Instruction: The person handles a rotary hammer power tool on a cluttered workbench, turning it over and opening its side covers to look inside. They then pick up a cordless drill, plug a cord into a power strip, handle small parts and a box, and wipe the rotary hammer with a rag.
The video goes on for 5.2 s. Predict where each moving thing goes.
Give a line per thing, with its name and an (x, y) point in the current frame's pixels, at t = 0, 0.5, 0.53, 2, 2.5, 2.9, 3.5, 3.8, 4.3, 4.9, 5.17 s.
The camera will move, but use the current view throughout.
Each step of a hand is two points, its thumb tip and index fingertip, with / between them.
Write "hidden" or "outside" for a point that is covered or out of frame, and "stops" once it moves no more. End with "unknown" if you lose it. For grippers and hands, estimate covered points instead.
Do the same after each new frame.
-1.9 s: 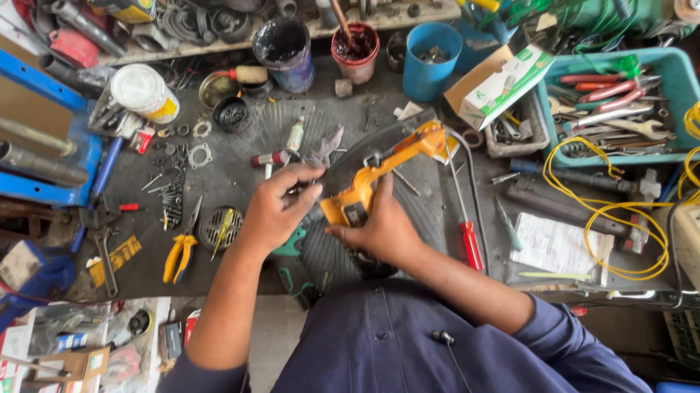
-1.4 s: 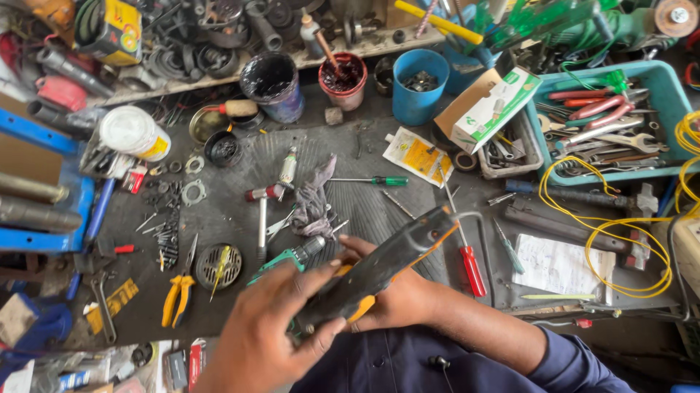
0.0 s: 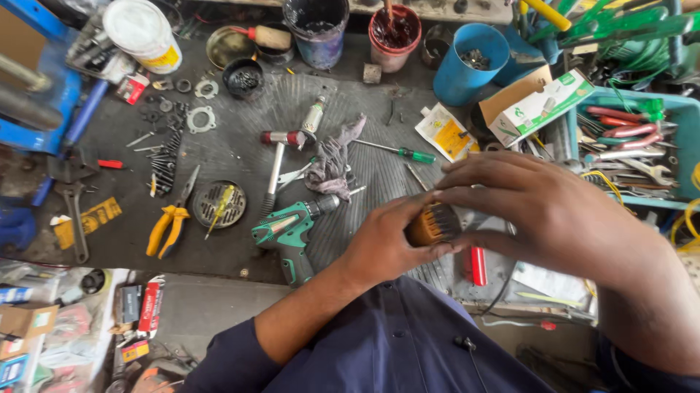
orange and black rotary hammer: (435, 224) (430, 236) (429, 237) (432, 215) (427, 212) (419, 213) (399, 220) (434, 240) (423, 234) (428, 228) (405, 242)
left hand: (453, 253)/(439, 186) (443, 261)/(434, 207) (441, 261)/(433, 207) (386, 238)/(391, 208) (383, 243)/(397, 201) (381, 254)/(387, 196) (417, 205)/(429, 189) (401, 207)/(407, 183) (388, 270)/(376, 225) (396, 265)/(390, 202) (406, 275)/(407, 213)
right hand: (476, 247)/(455, 198) (468, 246)/(448, 214) (466, 245)/(447, 211) (477, 184)/(452, 172) (475, 172)/(451, 165) (462, 181)/(441, 162) (342, 271)/(354, 222) (457, 251)/(434, 199) (532, 226)/(473, 194) (518, 214)/(495, 210) (437, 290)/(451, 238)

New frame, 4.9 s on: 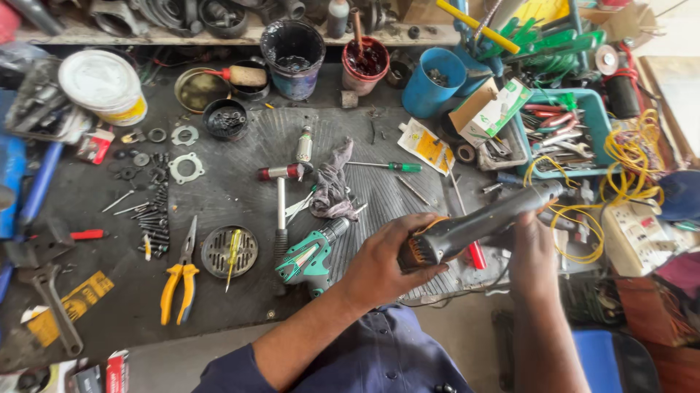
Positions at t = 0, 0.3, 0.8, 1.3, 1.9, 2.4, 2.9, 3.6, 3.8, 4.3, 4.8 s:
orange and black rotary hammer: (459, 231) (447, 248) (466, 254) (456, 214) (448, 202) (451, 198) (451, 197) (446, 206) (445, 207) (433, 239) (453, 229)
left hand: (446, 270)/(432, 217) (450, 276)/(445, 223) (466, 275)/(456, 224) (462, 243)/(451, 199) (432, 205)/(433, 170) (437, 206)/(432, 174) (438, 208)/(434, 176) (445, 221)/(437, 186) (448, 230)/(440, 195) (433, 262)/(422, 214) (416, 250)/(426, 217)
right hand: (528, 205)/(500, 205) (486, 282)/(493, 236) (501, 263)/(478, 231) (475, 224)/(469, 190) (456, 171)/(466, 157) (488, 158)/(501, 156) (483, 158)/(498, 150) (466, 204)/(474, 169) (470, 217)/(467, 180) (462, 258)/(454, 219) (512, 281)/(503, 266)

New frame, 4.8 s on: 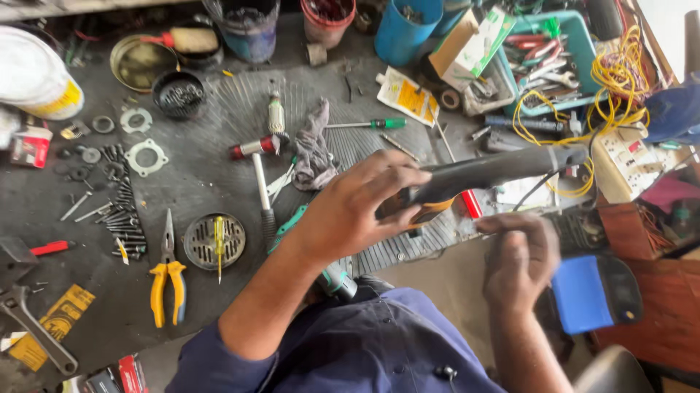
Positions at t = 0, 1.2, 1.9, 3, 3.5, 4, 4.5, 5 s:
orange and black rotary hammer: (454, 186) (437, 178) (440, 227) (455, 224) (447, 194) (462, 183) (465, 180) (464, 194)
left hand: (415, 213)/(424, 177) (422, 182)/(427, 132) (426, 199)/(414, 177) (431, 230)/(423, 202) (423, 196)/(412, 186) (453, 210)/(429, 180) (474, 216)/(448, 180) (472, 241)/(435, 210)
right hand: (518, 230)/(505, 215) (472, 181)/(455, 123) (439, 254)/(474, 222) (537, 281)/(513, 249) (522, 152)/(503, 161) (471, 171)/(447, 137) (470, 153)/(467, 119) (482, 186)/(471, 139)

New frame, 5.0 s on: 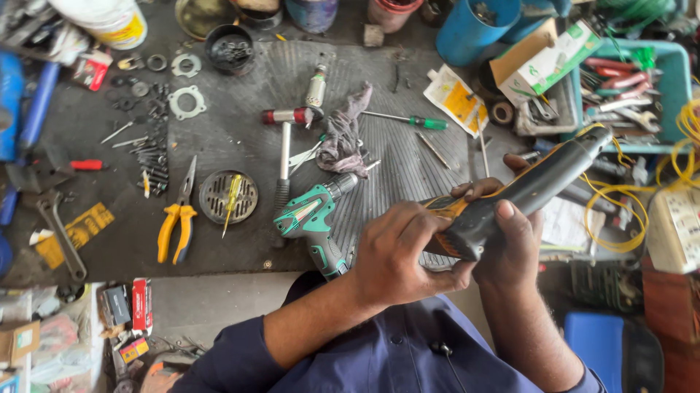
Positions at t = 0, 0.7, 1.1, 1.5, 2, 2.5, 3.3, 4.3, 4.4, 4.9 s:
orange and black rotary hammer: (481, 213) (485, 241) (479, 255) (485, 250) (504, 261) (511, 282) (468, 196) (474, 194) (465, 203) (442, 194)
green cordless drill: (310, 216) (310, 216) (310, 216) (310, 216) (309, 219) (311, 218) (321, 202) stops
left hand: (476, 264)/(444, 222) (459, 295)/(439, 248) (438, 310)/(422, 268) (334, 266)/(304, 274) (324, 258)/(313, 247) (320, 245)/(317, 251) (461, 194)/(468, 139) (464, 195)/(455, 150) (452, 175)/(461, 150) (468, 158)/(453, 154)
right hand: (502, 210)/(508, 158) (485, 242)/(514, 190) (460, 268)/(509, 198) (514, 256)/(531, 202) (531, 293)/(541, 222) (533, 331)/(538, 234) (487, 225)/(518, 176) (468, 225)/(515, 182) (460, 228)/(510, 185) (435, 249)/(487, 182)

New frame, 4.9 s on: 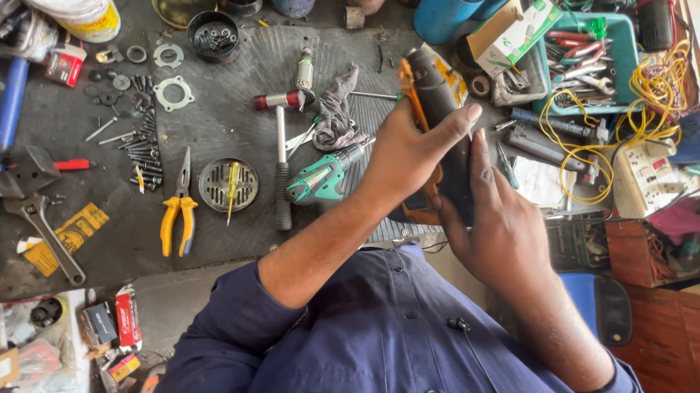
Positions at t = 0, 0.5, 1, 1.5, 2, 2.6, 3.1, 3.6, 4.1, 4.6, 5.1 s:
orange and black rotary hammer: (446, 153) (447, 185) (485, 177) (489, 182) (458, 175) (463, 168) (457, 167) (450, 128) (476, 147) (486, 161) (480, 159)
green cordless drill: (320, 180) (320, 180) (320, 180) (320, 180) (320, 180) (320, 180) (320, 180) (320, 180) (321, 181) (260, 317) (457, 265)
left hand: (470, 114)/(452, 116) (464, 122)/(454, 143) (424, 143)/(425, 143) (533, 153)/(499, 163) (504, 98)/(475, 144) (277, 161)/(271, 159) (321, 198)/(296, 218) (356, 236)/(340, 202) (332, 213)/(282, 198) (272, 287)/(138, 241) (425, 326)/(415, 229)
right hand: (442, 206)/(486, 137) (463, 230)/(435, 178) (514, 205)/(474, 124) (499, 235)/(470, 188) (451, 204)/(450, 130) (467, 179)/(457, 121) (457, 174)/(465, 127) (438, 122)/(452, 96) (464, 166)/(472, 116) (466, 191)/(472, 141) (454, 190)/(468, 141)

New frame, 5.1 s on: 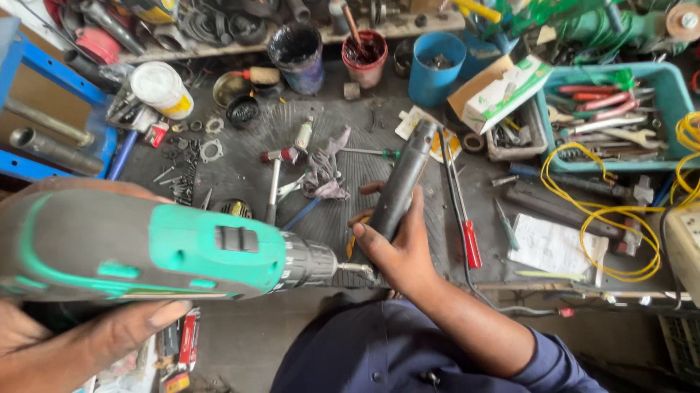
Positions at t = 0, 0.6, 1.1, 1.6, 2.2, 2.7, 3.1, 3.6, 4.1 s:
orange and black rotary hammer: (392, 202) (385, 195) (367, 188) (368, 186) (352, 212) (289, 265) (295, 235) (328, 224) (328, 240)
green cordless drill: (175, 249) (225, 229) (283, 267) (295, 275) (93, 223) (255, 243) (240, 239) (196, 268) (201, 281)
left hand: (172, 303)/(163, 221) (217, 287)/(170, 138) (278, 297)/(300, 222) (277, 277)/(321, 249) (126, 262)/outside (275, 260)/(217, 223) (252, 257)/(248, 240) (189, 291)/(217, 273) (202, 297)/(226, 279)
right hand: (358, 228)/(385, 186) (348, 229)/(374, 185) (331, 233)/(358, 190) (338, 234)/(359, 186) (375, 237)/(345, 200) (300, 279)/(307, 254) (279, 277)/(290, 255) (305, 245)/(312, 242) (317, 258)/(343, 238)

